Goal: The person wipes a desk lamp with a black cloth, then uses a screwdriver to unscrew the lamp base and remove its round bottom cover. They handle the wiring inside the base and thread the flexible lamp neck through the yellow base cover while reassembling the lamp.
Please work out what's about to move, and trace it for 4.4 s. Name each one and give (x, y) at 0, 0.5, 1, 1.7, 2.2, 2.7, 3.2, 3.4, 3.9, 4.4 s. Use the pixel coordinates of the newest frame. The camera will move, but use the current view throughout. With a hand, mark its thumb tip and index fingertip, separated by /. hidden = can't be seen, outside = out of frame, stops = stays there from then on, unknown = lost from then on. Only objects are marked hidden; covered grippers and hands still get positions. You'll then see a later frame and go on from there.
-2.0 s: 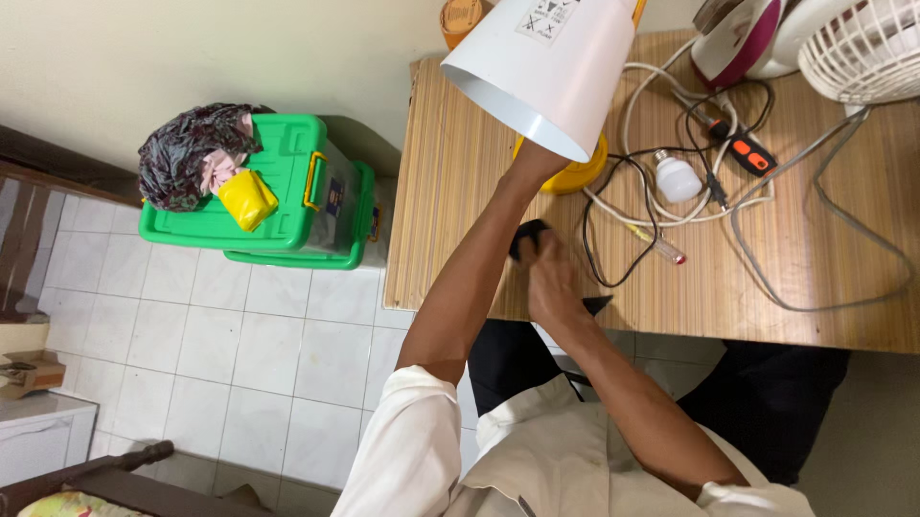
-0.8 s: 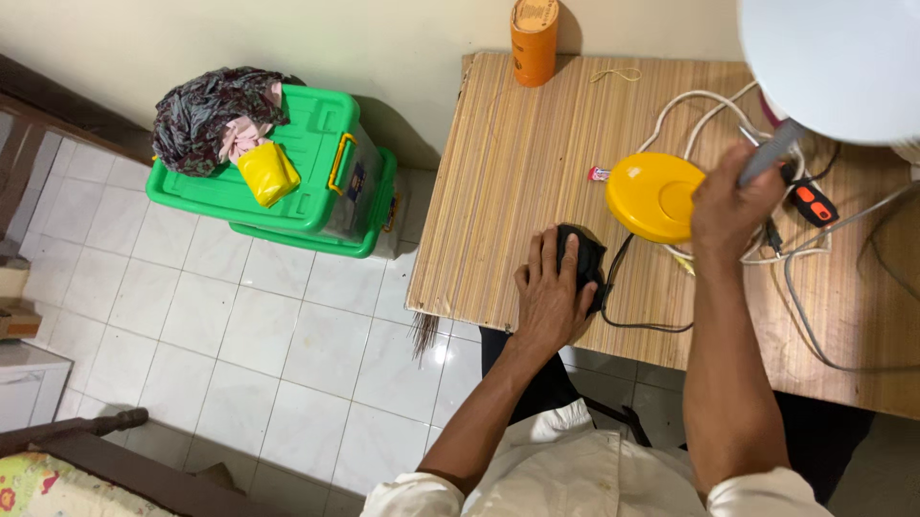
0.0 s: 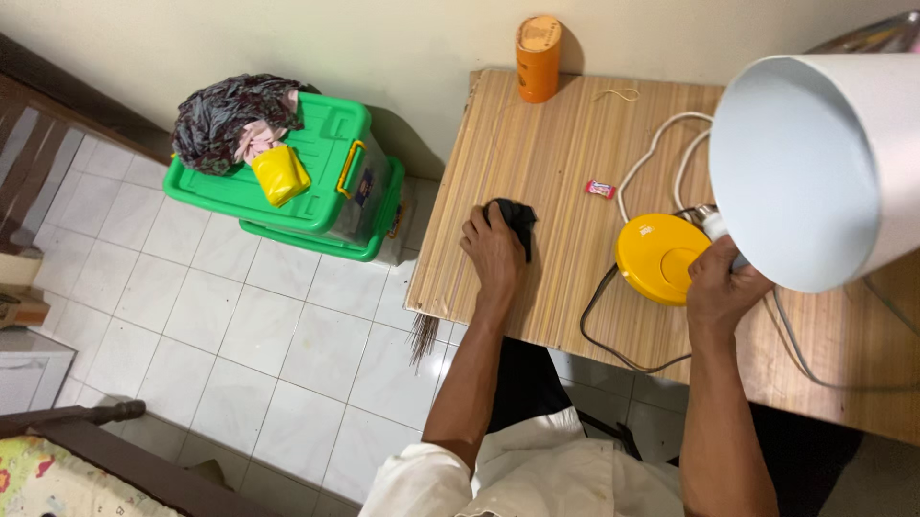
yellow and white desk lamp: (664, 258) (642, 235) (617, 241) (677, 248) (662, 256) (657, 262) (664, 260) (697, 248) (732, 235) (739, 235)
black cloth: (513, 223) (591, 148) (506, 249) (515, 236) (553, 245) (541, 151) (534, 266) (534, 297) (639, 312) (511, 173)
left hand: (506, 226)/(491, 198) (594, 180)/(604, 128) (515, 273)/(499, 233) (527, 254)/(515, 215) (567, 255)/(562, 217) (553, 158)/(546, 120) (537, 282)/(544, 246) (528, 310)/(538, 276) (633, 327)/(654, 287) (515, 180)/(509, 148)
right hand: (732, 231)/(721, 249) (725, 212)/(699, 246) (701, 214)/(690, 255) (776, 230)/(749, 281) (746, 227)/(731, 268) (737, 243)/(716, 283) (747, 242)/(730, 276) (805, 219)/(784, 253) (859, 165)/(819, 231) (850, 191)/(812, 244)

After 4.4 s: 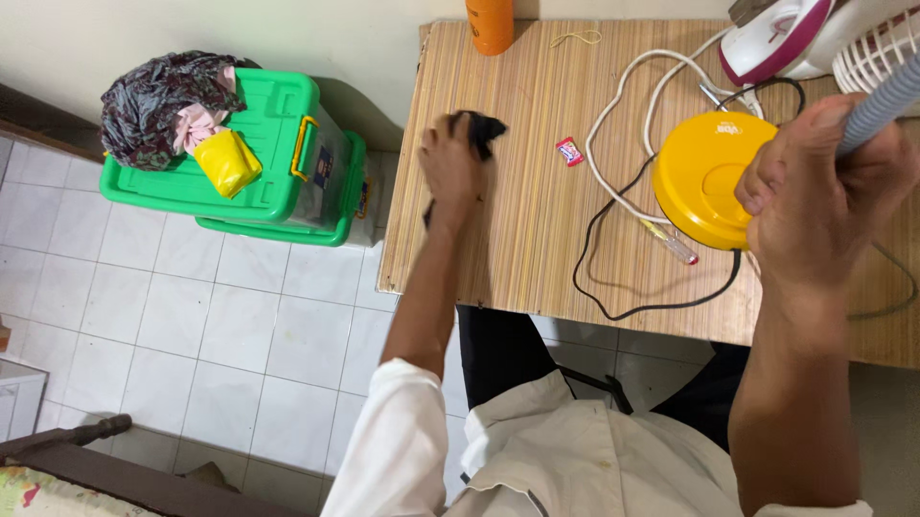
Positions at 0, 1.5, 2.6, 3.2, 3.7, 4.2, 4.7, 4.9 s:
yellow and white desk lamp: (712, 178) (495, 173) (495, 161) stops
black cloth: (474, 136) (579, 288) (619, 275) (605, 274) (643, 262) (560, 237) (627, 248) (715, 243)
small yellow and clear tester screwdriver: (668, 240) (668, 240) (668, 240) (668, 240) (668, 240) (708, 276) (663, 193) (667, 192)
white light bulb: (697, 181) (697, 181) (697, 181) (687, 193) (661, 142) (644, 144) stops
grey power cord with plug: (891, 294) (891, 294) (891, 294) (891, 294) (891, 294) (892, 293) (894, 146) outside
white power cord: (647, 108) (647, 108) (647, 108) (647, 108) (657, 95) stops
left hand: (480, 144)/(470, 110) (534, 162)/(535, 151) (541, 204)/(515, 181) (653, 219)/(701, 182) (619, 176)/(681, 147) (696, 259)/(705, 260) (667, 161)/(666, 152) (688, 199)/(665, 162)
right hand: (825, 118)/(787, 180) (578, 209)/(585, 177) (603, 289)/(654, 263) (595, 283)/(625, 253) (640, 286)/(672, 250) (591, 277)/(596, 252) (620, 262)/(634, 249) (704, 270)/(729, 261)

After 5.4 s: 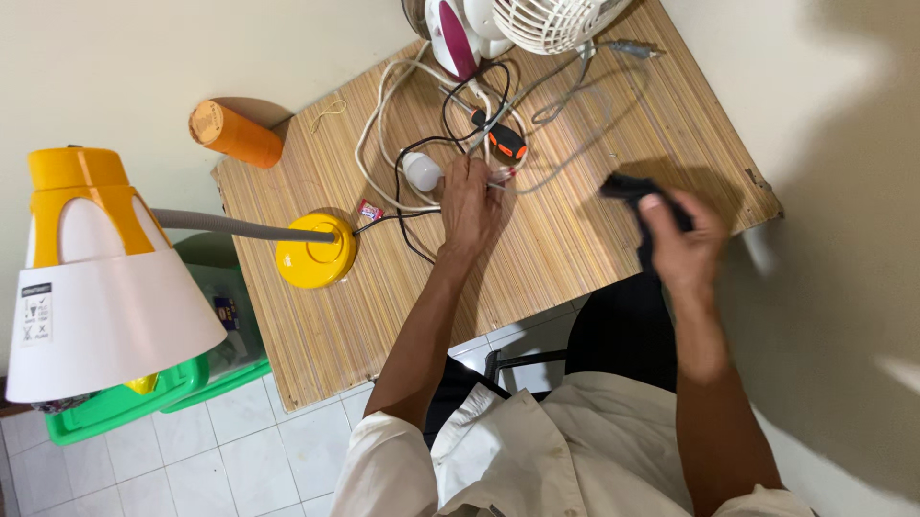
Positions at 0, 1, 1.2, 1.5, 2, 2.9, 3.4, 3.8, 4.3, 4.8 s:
black cloth: (650, 213) (689, 203) (689, 204) (685, 198) (673, 195) (670, 199) (498, 281) (626, 170) (543, 189) (627, 130)
small yellow and clear tester screwdriver: (499, 177) (614, 164) (612, 174) (504, 194) (354, 138) (447, 184) (495, 193) (487, 189) (477, 185) (477, 185)
white light bulb: (421, 171) (421, 171) (421, 171) (421, 171) (421, 171) (440, 158) (452, 151) (442, 143) (427, 146) (430, 146)
grey power cord with plug: (561, 122) (619, 129) (616, 132) (572, 152) (451, 88) (467, 101) (551, 154) (540, 152) (508, 147) (511, 141)
left hand: (502, 180)/(488, 173) (614, 170)/(618, 160) (600, 182)/(604, 156) (507, 195)/(503, 181) (363, 114)/(370, 130) (458, 186)/(449, 164) (530, 187)/(490, 146) (482, 156)/(477, 139) (449, 155)/(443, 142) (449, 160)/(444, 149)
right hand: (654, 198)/(665, 190) (711, 183)/(702, 175) (711, 185)/(702, 180) (702, 184)/(698, 183) (686, 190)/(680, 189) (683, 200)/(679, 193) (504, 295)/(507, 275) (643, 185)/(655, 176) (564, 202)/(552, 184) (627, 136)/(629, 112)

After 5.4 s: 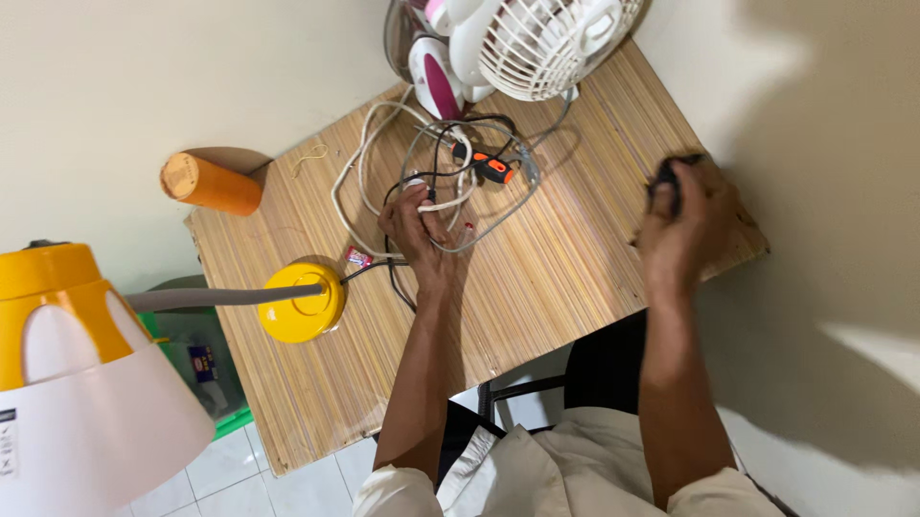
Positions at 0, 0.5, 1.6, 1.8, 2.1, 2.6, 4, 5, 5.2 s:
yellow and white desk lamp: (302, 302) (302, 302) (302, 302) (302, 302) (302, 302) (302, 302) (302, 302) (319, 282) (302, 295)
black cloth: (668, 182) (652, 153) (564, 258) (604, 173) (462, 283) (454, 206) (484, 251) (419, 348) (627, 187)
white light bulb: (417, 191) (409, 190) (418, 187) (421, 190) (420, 180) (407, 159) (400, 189) stops
grey power cord with plug: (496, 187) (492, 195) (509, 195) (522, 204) (506, 190) (484, 153) (504, 209) stops
white power cord: (381, 169) (382, 167) (375, 176) (376, 177) (373, 173) (360, 154) (367, 175) stops
left hand: (425, 206)/(426, 194) (416, 196)/(417, 186) (468, 221)/(449, 191) (468, 225)/(453, 186) (454, 211)/(442, 177) (429, 172)/(416, 156) (413, 264)/(411, 259) (350, 264)/(330, 256) (335, 257)/(319, 236)
right hand: (660, 184)/(671, 170) (640, 167)/(626, 142) (581, 240)/(571, 225) (580, 196)/(588, 173) (493, 310)/(466, 286) (461, 225)/(441, 196) (498, 278)/(511, 247) (479, 359)/(449, 352) (637, 173)/(626, 178)

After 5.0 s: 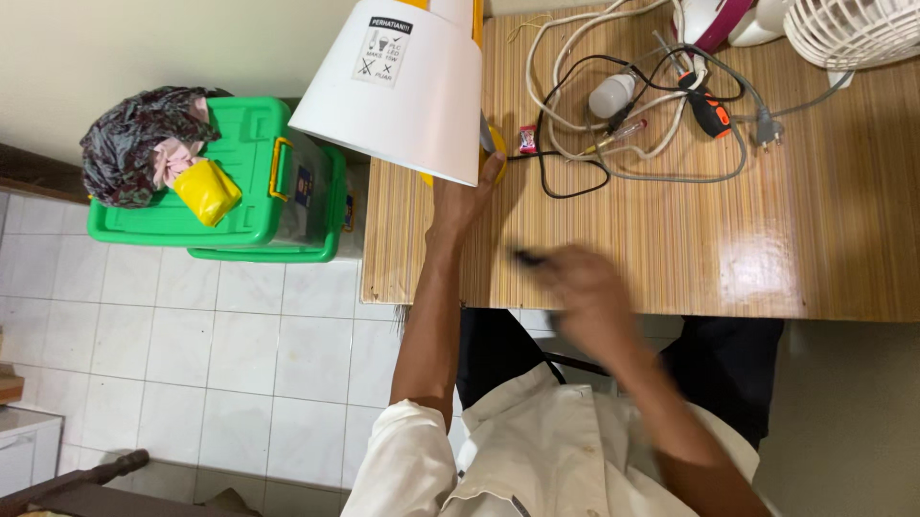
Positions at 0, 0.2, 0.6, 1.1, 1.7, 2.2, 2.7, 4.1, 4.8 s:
yellow and white desk lamp: (474, 155) (466, 155) (469, 154) (469, 156) (470, 150) (474, 158) (469, 168) (609, 216) (612, 218)
black cloth: (532, 261) (828, 204) (538, 286) (829, 195) (854, 219) stops
small yellow and clear tester screwdriver: (612, 139) (612, 139) (612, 139) (612, 139) (612, 139) (630, 148) (714, 239) (674, 214) (667, 220)
grey power cord with plug: (719, 161) (719, 161) (719, 161) (719, 161) (732, 119) (722, 153) (741, 168) stops
left hand: (500, 157)/(480, 143) (502, 139)/(490, 115) (494, 126)/(501, 139) (494, 129)/(501, 141) (492, 143)/(494, 141) (499, 140)/(497, 134) (507, 131)/(506, 140) (523, 120)/(554, 138) (546, 129)/(571, 148)
right hand: (571, 302)/(548, 282) (828, 201)/(808, 204) (512, 316)/(491, 302) (850, 195)/(873, 169) (675, 138)/(679, 132) (644, 159)/(644, 141) (698, 270)/(687, 261) (633, 221)/(613, 212) (630, 229)/(615, 227)

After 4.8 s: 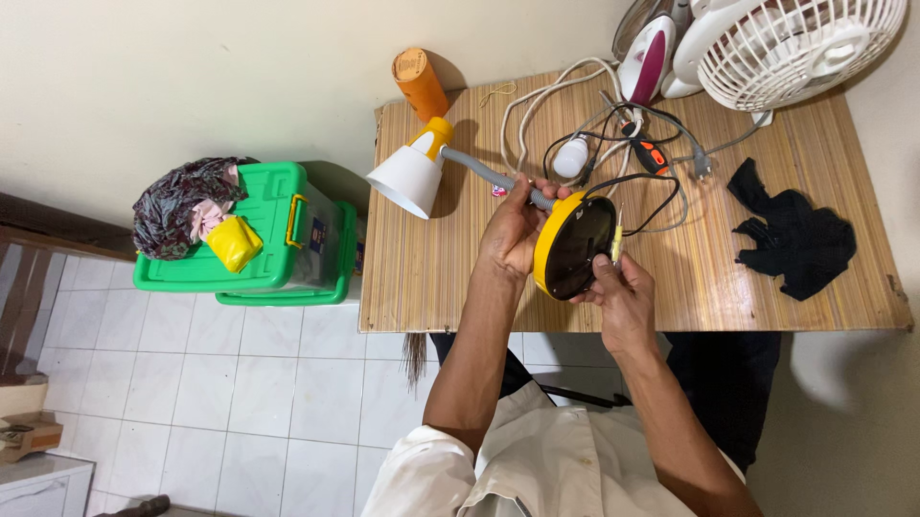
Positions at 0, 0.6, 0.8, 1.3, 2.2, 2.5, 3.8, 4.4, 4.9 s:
yellow and white desk lamp: (576, 246) (558, 245) (554, 252) (536, 240) (534, 252) (531, 255) (529, 262) stops
small yellow and clear tester screwdriver: (617, 244) (608, 243) (604, 247) (601, 256) (552, 255) (549, 256) (539, 261) (522, 274) (567, 269)
left hand: (518, 174)/(539, 188) (509, 191)/(553, 191) (500, 244)/(555, 228) (486, 245)/(534, 211) (480, 269)/(548, 208) (477, 269)/(555, 201) (473, 280)/(551, 210) (485, 280)/(561, 212) (487, 284)/(561, 214)
right hand: (598, 256)/(587, 255) (584, 260)/(576, 258) (577, 264)/(572, 266) (593, 279)/(603, 267) (554, 267)/(565, 247) (555, 269)/(568, 249) (544, 275)/(550, 252) (521, 267)/(523, 248) (569, 284)/(575, 251)

